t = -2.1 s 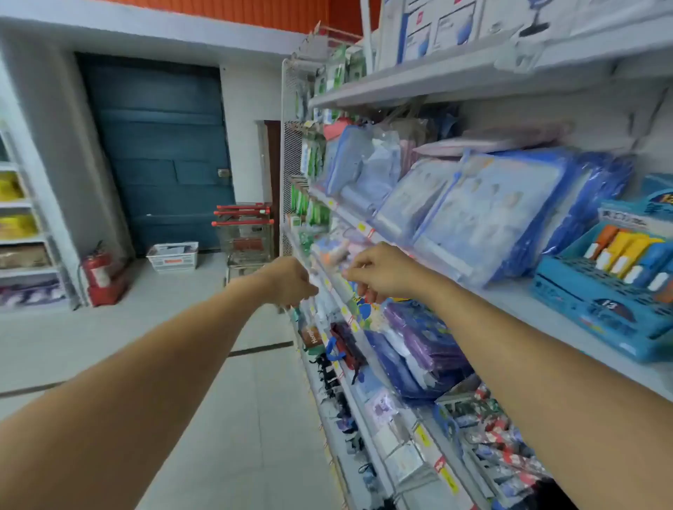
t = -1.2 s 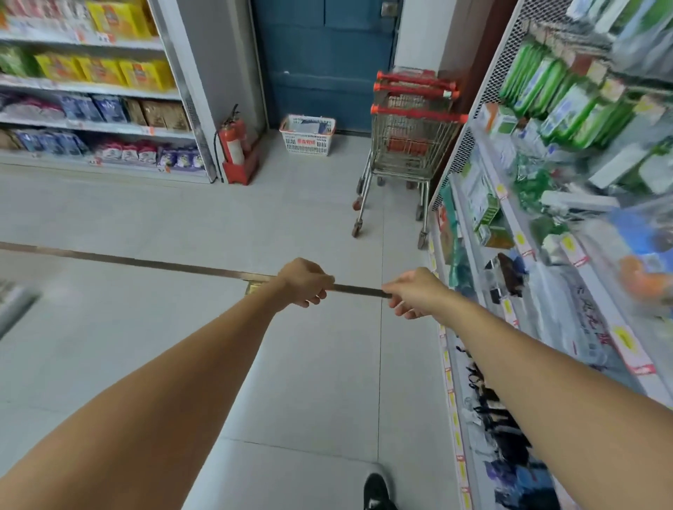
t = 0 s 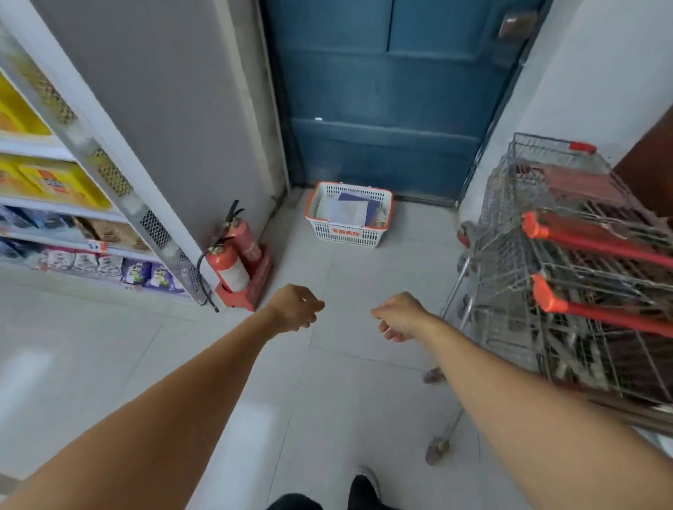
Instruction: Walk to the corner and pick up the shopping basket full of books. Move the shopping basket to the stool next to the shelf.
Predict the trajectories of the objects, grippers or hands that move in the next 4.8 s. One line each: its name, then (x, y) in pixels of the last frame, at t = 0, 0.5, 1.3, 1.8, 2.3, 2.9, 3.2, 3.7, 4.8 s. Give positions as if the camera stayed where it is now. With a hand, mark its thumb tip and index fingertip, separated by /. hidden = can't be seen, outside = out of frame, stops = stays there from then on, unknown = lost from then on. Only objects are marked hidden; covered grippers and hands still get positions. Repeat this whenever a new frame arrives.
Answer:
white shopping basket with orange handles: (349, 216) (349, 216) (349, 216) (356, 206) (365, 193) (375, 275) (384, 380) outside hidden
left hand: (320, 304)/(318, 312) (316, 159)/(316, 161) unknown
right hand: (373, 313)/(376, 317) (358, 172)/(359, 177) (385, 200)/(387, 210) unknown

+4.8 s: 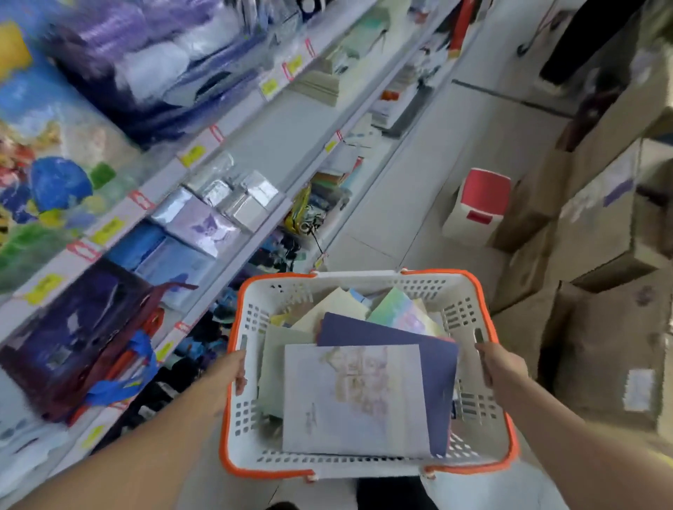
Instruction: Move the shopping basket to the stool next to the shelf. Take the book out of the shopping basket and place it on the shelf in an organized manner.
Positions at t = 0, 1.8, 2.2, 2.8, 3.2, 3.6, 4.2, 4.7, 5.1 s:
white shopping basket with orange handles: (366, 375) (392, 231) (399, 261) (386, 255) (383, 250) stops
pale lavender watercolor notebook: (355, 400) (355, 400) (355, 400) (355, 400) (355, 400) (355, 400) (406, 239) (404, 234) (382, 223)
right hand: (476, 343)/(477, 355) (387, 157)/(391, 151) (392, 198)/(395, 194) (387, 204)/(387, 203) (367, 209)/(357, 208) (372, 246)/(369, 244) (405, 232)/(382, 237) (385, 225)/(385, 219) (376, 204)/(366, 210)

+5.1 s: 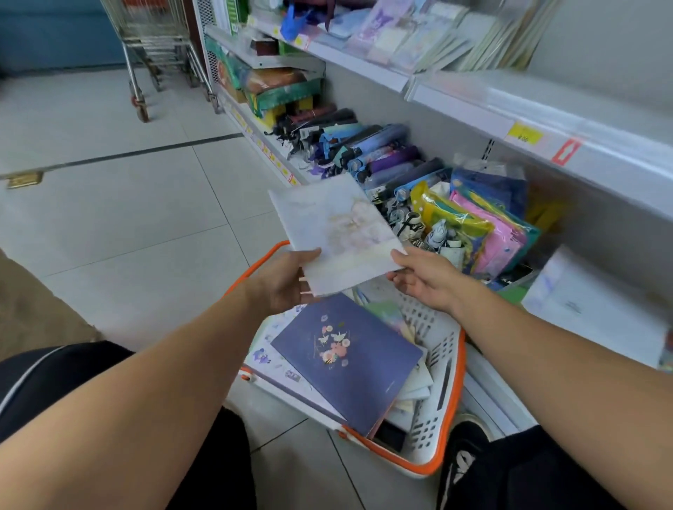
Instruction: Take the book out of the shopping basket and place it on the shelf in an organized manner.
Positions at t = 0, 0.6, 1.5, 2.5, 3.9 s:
pale lavender watercolor notebook: (336, 233) (272, 228) (257, 246) (297, 213) (491, 85)
navy floral notebook: (347, 358) (343, 360) (343, 359) (383, 190) (530, 60)
left hand: (321, 255)/(328, 267) (245, 253)/(257, 237) (241, 264)/(250, 252) (276, 225)/(284, 224) (461, 60)/(465, 54)
right hand: (390, 257)/(388, 251) (380, 344)/(398, 344) (404, 347)/(422, 345) (443, 213)/(437, 205) (504, 98)/(525, 90)

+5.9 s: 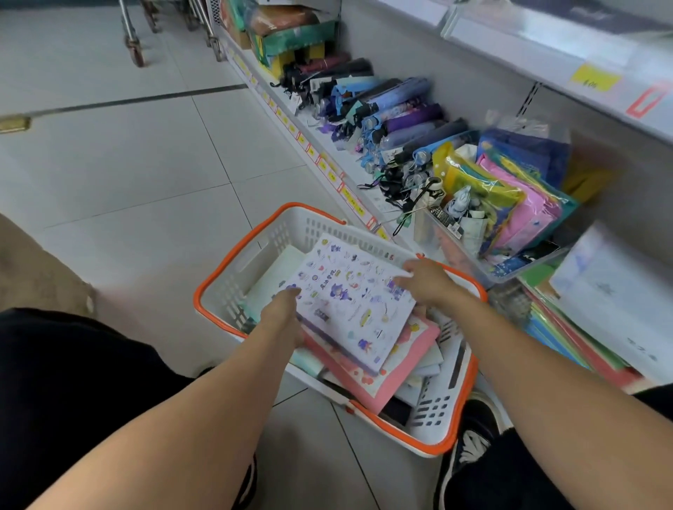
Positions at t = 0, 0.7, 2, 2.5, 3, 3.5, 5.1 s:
white notebook with purple doodles: (349, 300) (286, 250) hidden outside hidden hidden hidden
pink cartoon notebook: (394, 363) (357, 339) hidden outside outside outside hidden
mint notebook with robed figure: (276, 282) (276, 282) hidden hidden hidden hidden (315, 276)
left hand: (302, 292)/(298, 300) (290, 281)/(283, 267) outside outside (572, 24)/(522, 8) (558, 29)/(515, 10) (297, 291)/(286, 301)
right hand: (393, 279)/(403, 283) (378, 332)/(397, 321) outside (642, 9)/outside (577, 13)/(605, 30) (589, 20)/(625, 24) (360, 261)/(365, 259)

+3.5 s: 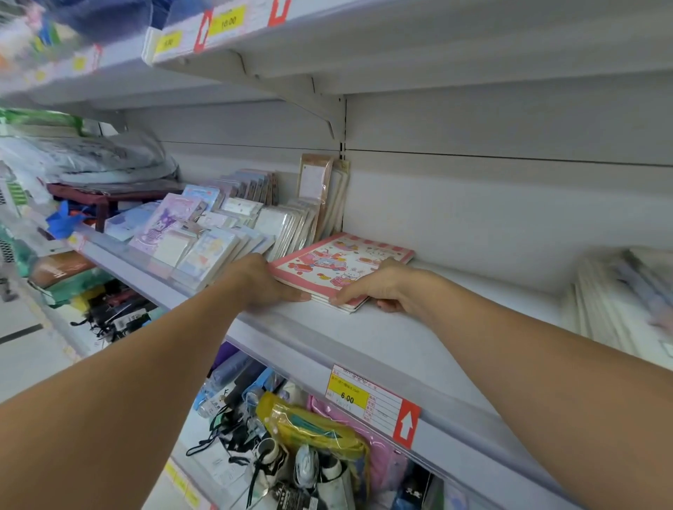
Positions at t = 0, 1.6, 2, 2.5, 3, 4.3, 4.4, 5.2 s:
mint notebook with robed figure: hidden outside outside outside (312, 294) (313, 278) stops
left hand: (311, 298)/(273, 275) outside outside outside (138, 302)/(140, 289) outside outside outside
right hand: (329, 298)/(364, 284) outside outside outside (375, 346)/(364, 312) outside outside outside

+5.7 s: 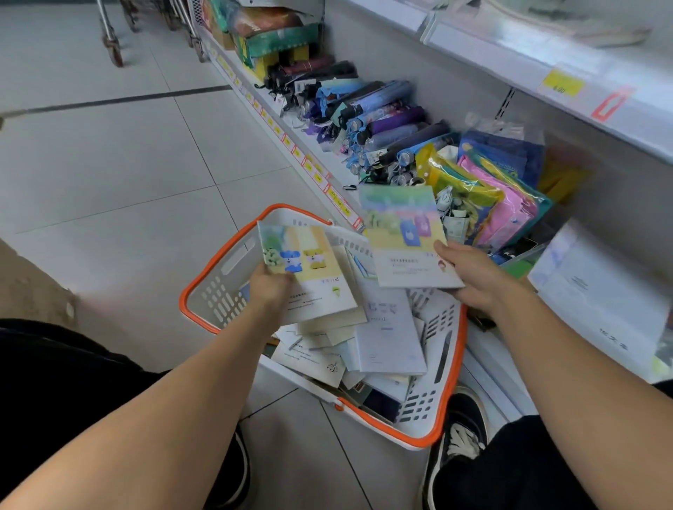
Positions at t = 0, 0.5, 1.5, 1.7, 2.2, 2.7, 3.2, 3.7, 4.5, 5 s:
small yellow illustrated notebook: (307, 271) (374, 78) hidden hidden hidden hidden hidden hidden hidden hidden
small green pastel bear notebook: (408, 236) (367, 180) outside outside outside hidden hidden hidden hidden hidden
small cream notebook: (349, 300) (349, 300) (349, 300) (349, 300) (349, 300) (349, 300) (326, 286) (285, 280) (404, 207) outside
small lavender-white notebook: (389, 331) (389, 331) (389, 331) (389, 331) (389, 331) (389, 331) (383, 331) (405, 299) (401, 157) outside
left hand: (290, 276)/(286, 258) (352, 178)/(346, 154) outside outside (508, 4)/outside (409, 84)/(410, 80) (313, 309)/(295, 322) (256, 296)/(258, 288) (372, 164)/(375, 159) outside
right hand: (431, 246)/(422, 242) (395, 191)/(388, 178) (571, 26)/(580, 11) (554, 22)/(587, 33) (545, 37)/(578, 40) outside (370, 335)/(385, 340) (414, 283)/(418, 264) (433, 170)/(420, 161) outside

